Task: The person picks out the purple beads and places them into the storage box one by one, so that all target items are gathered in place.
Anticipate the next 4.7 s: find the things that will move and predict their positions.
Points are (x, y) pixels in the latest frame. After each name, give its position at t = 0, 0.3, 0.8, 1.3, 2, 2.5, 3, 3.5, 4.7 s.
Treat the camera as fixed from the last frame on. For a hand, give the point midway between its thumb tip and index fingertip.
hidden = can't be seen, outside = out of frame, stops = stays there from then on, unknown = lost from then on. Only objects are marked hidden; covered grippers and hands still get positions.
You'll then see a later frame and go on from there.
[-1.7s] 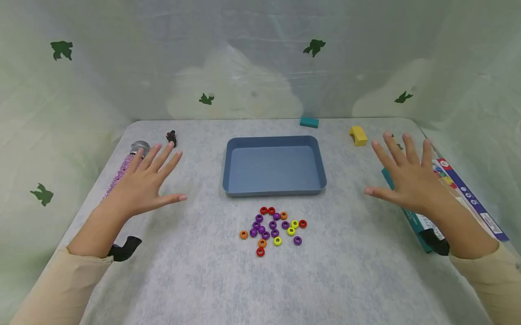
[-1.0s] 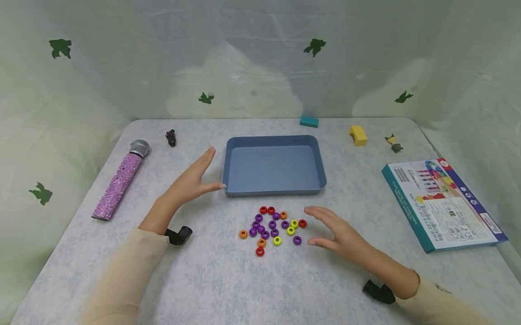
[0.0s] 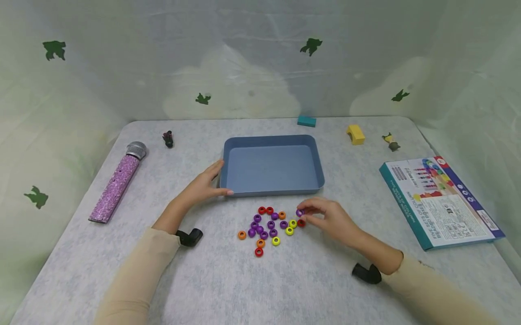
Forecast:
purple bead: (300, 212) (297, 171) (288, 168) stops
purple bead: (274, 217) (274, 217) (274, 217) (274, 217) (274, 215) (274, 201) (289, 175) (290, 178) (294, 188)
right hand: (291, 213) (289, 173) (280, 168) (276, 167) (265, 215) (266, 201) (279, 173) (278, 173) (272, 215)

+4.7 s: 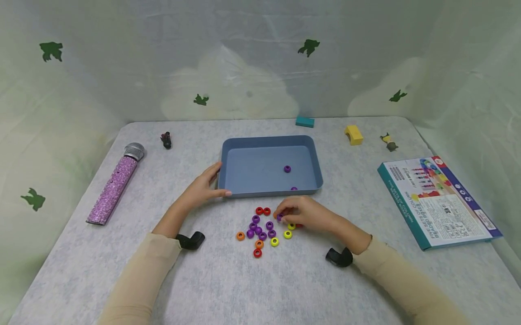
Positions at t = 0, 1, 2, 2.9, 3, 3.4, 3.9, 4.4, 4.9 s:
purple bead: (279, 217) (288, 176) stops
purple bead: (269, 226) (269, 226) (269, 225) (284, 171) (285, 171) (284, 176) stops
purple bead: (271, 234) (271, 234) (271, 234) (271, 234) (271, 234) (271, 234) (271, 234) (271, 234) (276, 193)
right hand: (270, 216) (278, 172) (260, 226) (275, 172) (276, 172) (276, 173) (265, 203) (262, 235) (268, 195)

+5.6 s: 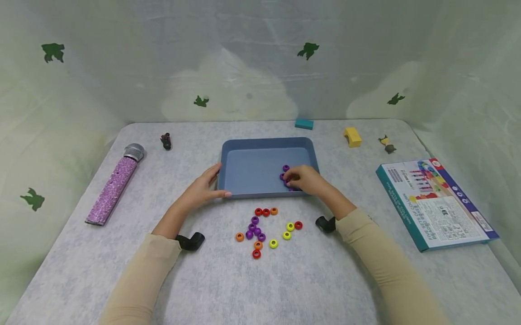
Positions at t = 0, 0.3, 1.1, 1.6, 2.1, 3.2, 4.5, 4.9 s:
purple bead: (255, 220) (255, 220) (255, 220) (253, 222) (282, 174) (281, 183) stops
purple bead: (261, 237) (261, 237) (261, 237) (261, 237) (261, 237) (261, 237) (276, 182) (286, 176)
right hand: (277, 181) (272, 181) (248, 220) (246, 219) (272, 174) (259, 209) (268, 183) (276, 173)

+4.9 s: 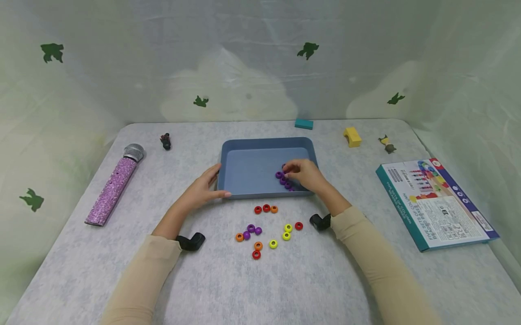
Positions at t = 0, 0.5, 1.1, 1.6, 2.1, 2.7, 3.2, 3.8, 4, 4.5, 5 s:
purple bead: (258, 230) (258, 230) (258, 230) (259, 226) (280, 174) (288, 176) stops
purple bead: (251, 228) (251, 228) (251, 228) (251, 228) (251, 228) (251, 228) (251, 228) (251, 229) (250, 229) (271, 178) (284, 175)
right hand: (276, 173) (269, 175) (251, 226) (250, 226) (274, 173) (278, 173) (257, 190) (241, 231) (241, 231) (262, 180) (274, 174)

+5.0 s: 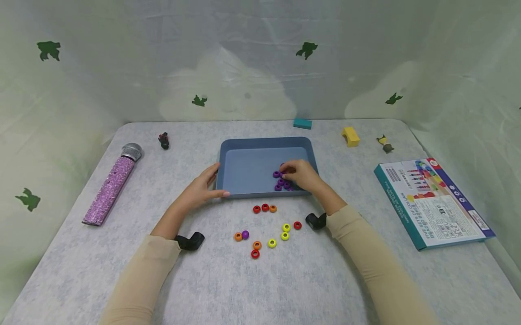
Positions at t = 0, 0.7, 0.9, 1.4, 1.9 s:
purple bead: (245, 235) (245, 235) (245, 235) (245, 235) (261, 185)
right hand: (273, 173) (250, 195) (241, 215) (235, 236) (252, 187)

